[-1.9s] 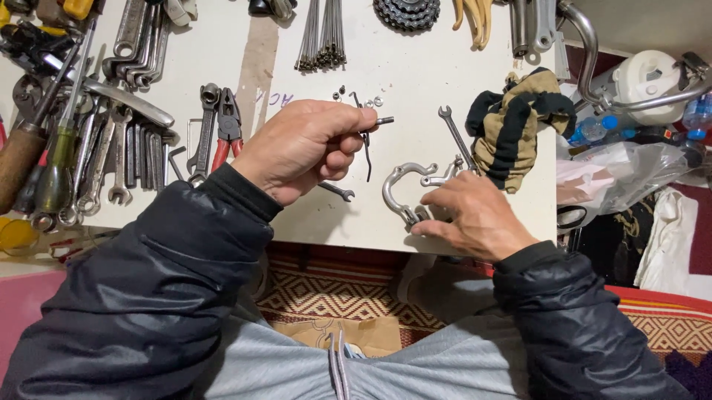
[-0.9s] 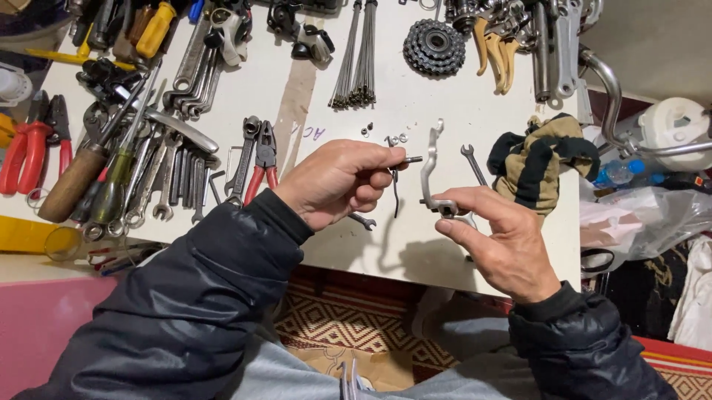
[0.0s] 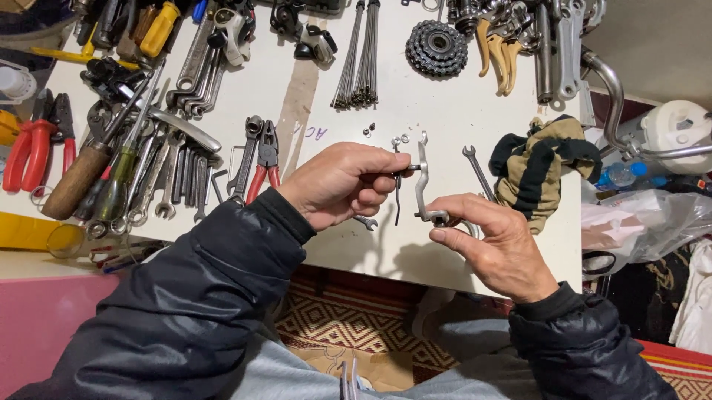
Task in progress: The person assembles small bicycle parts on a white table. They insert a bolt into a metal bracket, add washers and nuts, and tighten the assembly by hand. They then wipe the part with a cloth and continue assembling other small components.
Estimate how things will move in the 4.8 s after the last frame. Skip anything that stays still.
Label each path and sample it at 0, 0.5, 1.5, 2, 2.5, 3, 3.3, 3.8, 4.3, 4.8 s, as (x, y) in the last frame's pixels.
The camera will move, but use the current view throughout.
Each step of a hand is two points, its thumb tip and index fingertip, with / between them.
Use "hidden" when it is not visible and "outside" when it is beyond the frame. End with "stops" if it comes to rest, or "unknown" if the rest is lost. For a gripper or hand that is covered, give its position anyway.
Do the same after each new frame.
brake pivot bolt with wire spring: (398, 172) (401, 173) (407, 187) (404, 187) (409, 172) (408, 171) (408, 167) (406, 172) (402, 175) (397, 183)
silver C-shaped brake caliper arm: (422, 182) (420, 184) (414, 190) (410, 193) (415, 182) (412, 180) (414, 175) (416, 166) (415, 166) (410, 180)
left hand: (406, 156)/(394, 173) (407, 152)/(396, 171) (416, 164)/(408, 188) (422, 170)/(409, 189) (419, 150)/(409, 173) (415, 152)/(405, 176) (407, 146)/(409, 170) (403, 141)/(410, 169) (401, 129)/(408, 168) (407, 141)/(406, 172)
right hand: (433, 230)/(425, 209) (430, 233)/(421, 213) (422, 230)/(412, 218) (414, 233)/(407, 219) (402, 218)/(407, 207) (398, 210)/(403, 208) (404, 206)/(398, 195) (404, 210)/(431, 155) (406, 212)/(430, 154) (399, 220)/(429, 144)

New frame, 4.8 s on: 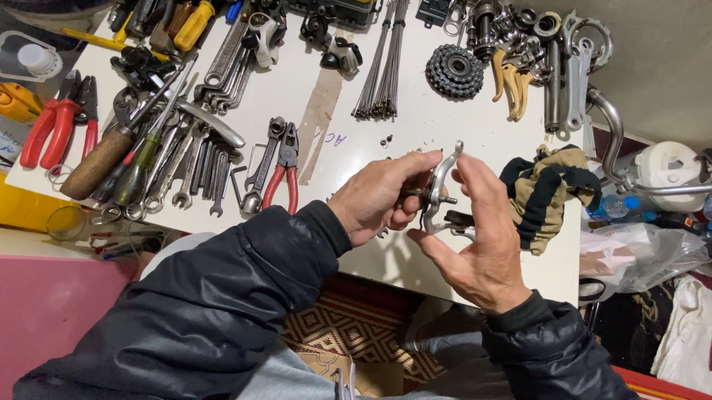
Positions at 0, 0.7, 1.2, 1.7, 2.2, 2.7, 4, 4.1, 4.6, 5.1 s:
brake pivot bolt with wire spring: (424, 193) (430, 202) (428, 195) (420, 198) (418, 202) (426, 197) (433, 205) (432, 204) (424, 190) (427, 187)
silver C-shaped brake caliper arm: (437, 191) (445, 201) (437, 195) (426, 197) (423, 201) (429, 200) (448, 204) (451, 204) (472, 203) (423, 215)
left hand: (438, 154)/(434, 184) (449, 174)/(438, 200) (438, 161)/(437, 193) (430, 168)/(414, 193) (420, 177)/(399, 199) (430, 168)/(430, 182) (445, 192)/(435, 195) (445, 191)/(436, 194) (434, 174)/(427, 176) (427, 172)/(427, 171)
right hand: (422, 228)/(460, 159) (412, 243)/(459, 154) (421, 233)/(450, 157) (402, 240)/(444, 162) (404, 240)/(438, 168) (413, 230)/(445, 162) (428, 238)/(450, 162) (431, 234)/(455, 161) (470, 215)/(464, 161) (405, 237)/(428, 189)

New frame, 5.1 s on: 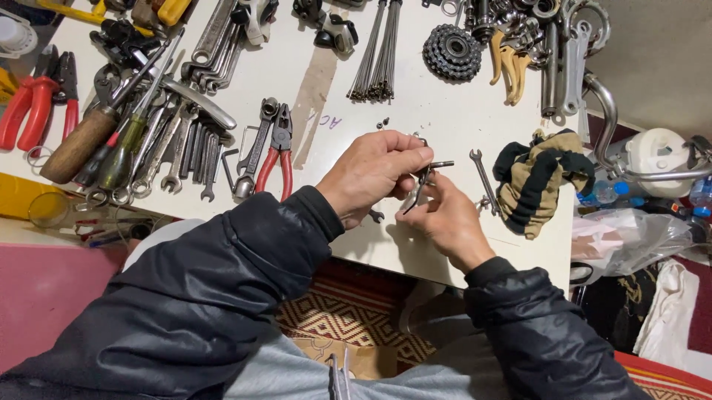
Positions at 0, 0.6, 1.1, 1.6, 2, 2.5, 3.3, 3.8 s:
brake pivot bolt with wire spring: (425, 169) (422, 166) (423, 165) (428, 172) (428, 172) (430, 176) (434, 190) (437, 202)
silver C-shaped brake caliper arm: (421, 198) (420, 208) (419, 216) stops
silver Y-shaped brake caliper arm: (454, 217) (454, 217) (454, 217) (454, 217) (501, 222) (525, 195) (576, 184) (563, 191)
left hand: (427, 153)/(425, 153) (420, 154)/(421, 153) (424, 151)/(424, 154) (432, 158)/(430, 158) (432, 159)/(430, 157) (433, 162)/(433, 161) (437, 177)/(436, 175) (444, 190)/(443, 190)
right hand: (401, 221)/(425, 173) (398, 218)/(404, 197) (460, 177)/(457, 168) (500, 207)/(504, 194) (478, 208)/(480, 194) (495, 189)/(492, 171) (491, 169)/(495, 147) (485, 173)/(484, 154)

